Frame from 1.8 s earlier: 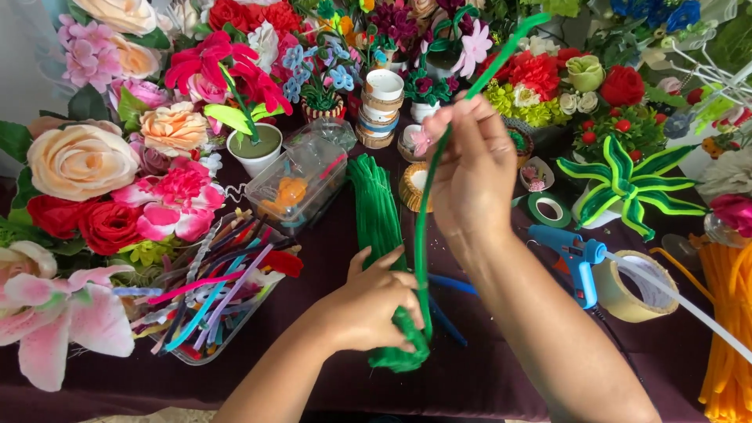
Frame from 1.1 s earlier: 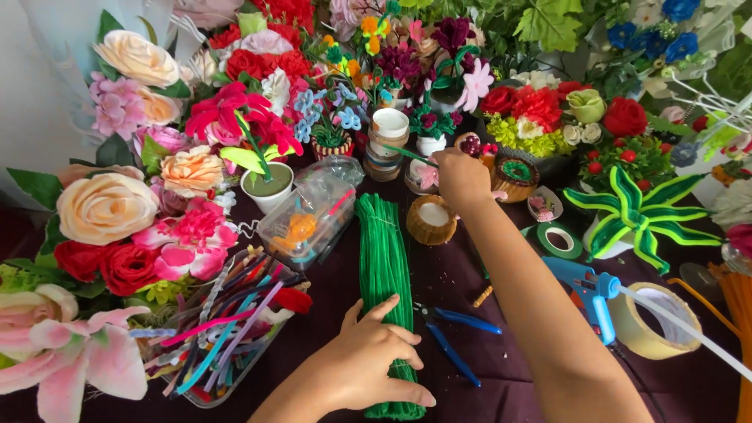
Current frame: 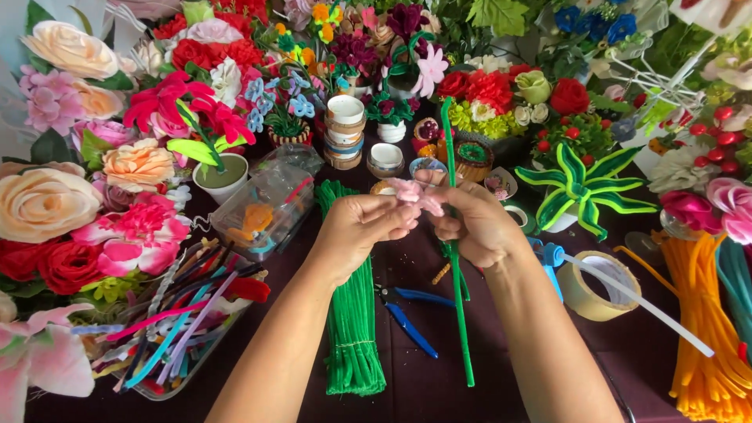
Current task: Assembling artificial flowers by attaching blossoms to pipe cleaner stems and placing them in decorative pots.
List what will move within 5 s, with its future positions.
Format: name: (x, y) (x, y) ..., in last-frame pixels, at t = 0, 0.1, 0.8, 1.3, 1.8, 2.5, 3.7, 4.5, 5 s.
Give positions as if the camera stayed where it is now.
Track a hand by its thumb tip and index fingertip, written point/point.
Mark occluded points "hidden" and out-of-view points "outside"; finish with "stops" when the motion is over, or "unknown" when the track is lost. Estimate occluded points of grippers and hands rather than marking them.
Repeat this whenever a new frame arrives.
single green pipe cleaner: (454, 241) (454, 241) (384, 183) (381, 181) (367, 179) (440, 294) (437, 268) (438, 280) (446, 224)
pink pipe cleaner blossom: (416, 195) (418, 197) (388, 188) (390, 187) (387, 197) (394, 200) (404, 218) (408, 199) (387, 193)
left hand: (415, 212)/(417, 200) (413, 211)/(417, 202) (386, 187)/(382, 175) (393, 192)/(390, 181) (391, 184)/(392, 182) (392, 194)/(390, 195) (397, 211)/(398, 204) (415, 201)/(411, 196) (389, 190)/(390, 187)
right hand: (426, 194)/(418, 183) (425, 196)/(420, 181) (416, 203)/(403, 197) (416, 198)/(397, 188) (412, 201)/(394, 191) (405, 202)/(404, 197) (406, 217)/(404, 213) (414, 200)/(419, 208) (409, 196)/(406, 196)

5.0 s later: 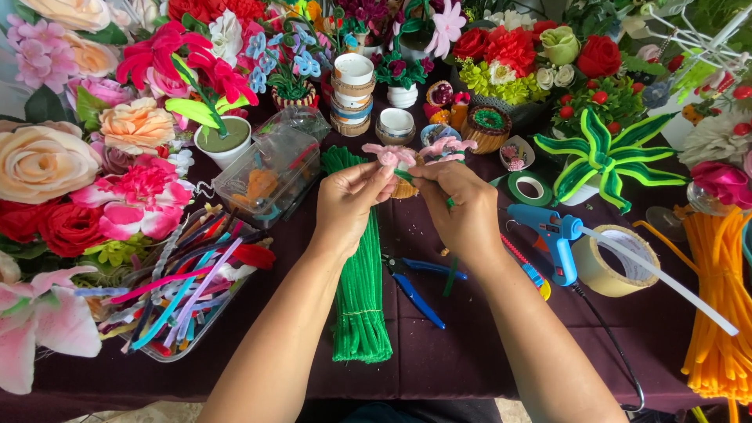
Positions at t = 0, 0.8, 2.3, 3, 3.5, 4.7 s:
single green pipe cleaner: (450, 203) (421, 183) (426, 195) (517, 199) stops
pink pipe cleaner blossom: (391, 156) (403, 164) (421, 166) (406, 158) (410, 160) (400, 157)
left hand: (393, 168)/(394, 165) (403, 176)/(408, 179) (418, 181)/(419, 175) (403, 172)/(406, 171) (414, 172)/(416, 173) (414, 168)/(417, 174)
right hand: (413, 173)/(410, 173) (417, 175)/(420, 176) (426, 177)/(428, 191) (418, 175)/(411, 173) (421, 175)/(418, 177) (420, 172)/(417, 167)

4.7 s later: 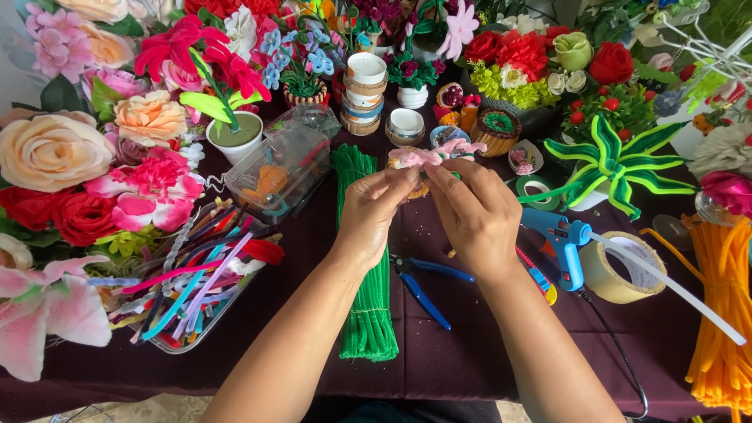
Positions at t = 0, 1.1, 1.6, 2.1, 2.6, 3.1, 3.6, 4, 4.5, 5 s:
single green pipe cleaner: (531, 199) (516, 183) (437, 181) (457, 199) (410, 187) (411, 187) (423, 176) (422, 174) (422, 174) (414, 191)
pink pipe cleaner blossom: (414, 157) (417, 159) (417, 159) (416, 157) (423, 163) (430, 166) (433, 162) (431, 161) (430, 160) (417, 164)
left hand: (427, 169)/(430, 175) (417, 174)/(419, 177) (422, 169)/(426, 171) (412, 169)/(417, 170) (411, 175)/(417, 178) (413, 177)/(413, 186) (420, 182)/(417, 166) (421, 182)/(416, 163) (421, 183)/(419, 164) (420, 181)/(416, 171)
right hand: (432, 172)/(431, 167) (429, 183)/(424, 182) (414, 184)/(428, 174) (421, 178)/(425, 174) (422, 182)/(421, 183) (422, 181)/(417, 187) (427, 176)/(423, 185) (429, 175)/(432, 195) (423, 170)/(422, 183) (427, 173)/(425, 180)

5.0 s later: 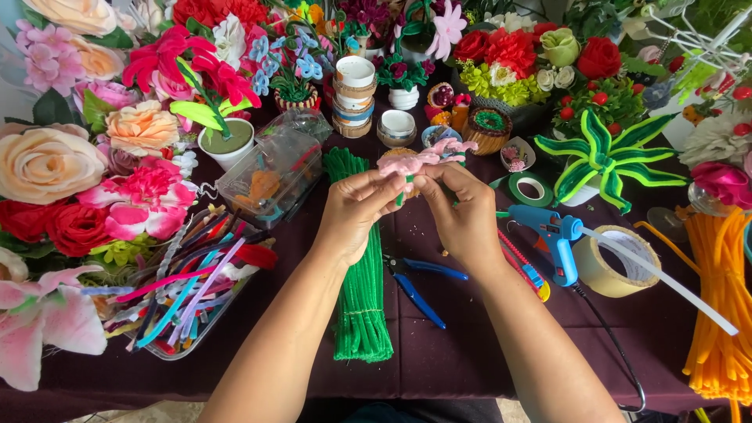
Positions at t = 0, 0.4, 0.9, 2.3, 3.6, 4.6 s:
single green pipe cleaner: (403, 192) (404, 199) (508, 196) (450, 175) (421, 172) (514, 252)
pink pipe cleaner blossom: (405, 165) (401, 168) (399, 164) (411, 161) (394, 184) (385, 182)
left hand: (409, 181)/(405, 172) (403, 188)/(403, 188) (413, 177)/(411, 169) (436, 192)/(438, 210) (405, 185)/(402, 165) (399, 188)/(402, 172)
right hand: (414, 173)/(414, 180) (409, 180)/(411, 185) (415, 178)/(416, 184) (430, 164)/(433, 166) (412, 176)/(412, 180) (424, 181)/(411, 178)

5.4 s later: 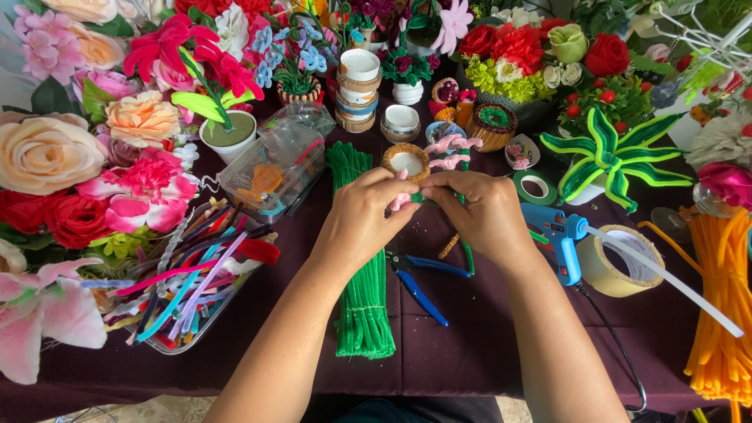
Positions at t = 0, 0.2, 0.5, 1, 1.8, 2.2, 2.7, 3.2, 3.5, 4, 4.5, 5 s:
single green pipe cleaner: (421, 196) (421, 200) (433, 195) (420, 174) (421, 201) (436, 207) (442, 202) (439, 190) (425, 179) (414, 188) (435, 205) (434, 191)
pink pipe cleaner blossom: (401, 193) (403, 192) (404, 186) (390, 168) (401, 193) (406, 198) (405, 195) (405, 188) (397, 177) (389, 175) (404, 197) (403, 183)
left hand: (411, 204)/(418, 190) (412, 207)/(418, 194) (422, 199)/(426, 186) (408, 179)/(412, 163) (417, 207)/(421, 195) (426, 211)/(433, 198) (429, 208)/(430, 194) (431, 197)/(435, 173) (418, 186)/(420, 169) (399, 193)/(411, 182) (423, 211)/(432, 197) (423, 195)/(430, 180)
right hand: (426, 186)/(427, 180) (427, 187)/(426, 183) (430, 183)/(430, 183) (420, 188)/(416, 184) (430, 193)/(425, 189) (433, 198)/(434, 192) (427, 185)/(431, 183) (430, 180)/(428, 178) (431, 187)/(426, 188) (430, 192)/(422, 195) (433, 192)/(432, 183) (429, 184)/(428, 177)

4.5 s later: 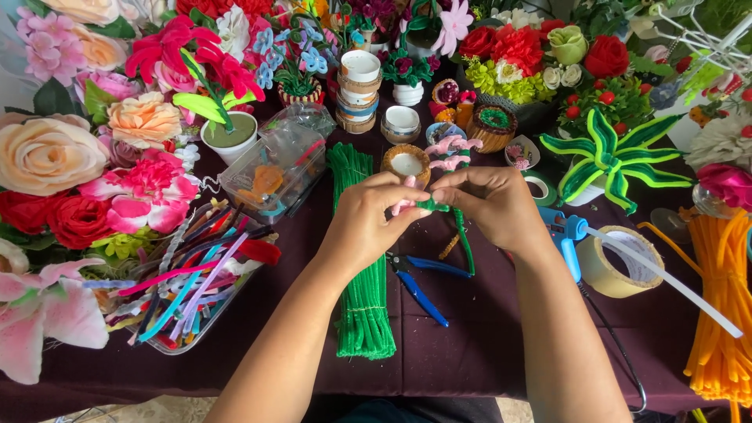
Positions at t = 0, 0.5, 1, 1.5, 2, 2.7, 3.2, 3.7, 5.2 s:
single green pipe cleaner: (435, 206) (434, 191) (412, 179) (437, 195) (423, 178) (413, 174) (418, 170) (412, 179) (422, 179)
pink pipe cleaner blossom: (404, 197) (403, 184) (384, 171) (405, 189) (393, 173) (392, 172) (405, 152) (395, 157) (403, 162)
left hand: (423, 212)/(432, 198) (423, 196)/(430, 181) (396, 183)/(407, 170) (425, 199)/(433, 187) (410, 186)/(419, 166) (406, 180)/(412, 143) (414, 169)/(415, 169) (406, 175)/(406, 174) (408, 184)/(415, 173)
right hand: (434, 192)/(432, 184) (430, 185)/(428, 178) (421, 193)/(414, 189) (438, 180)/(436, 174) (421, 180)/(420, 185) (417, 180)/(420, 179) (429, 175)/(425, 172) (420, 183)/(417, 176) (419, 181)/(421, 183)

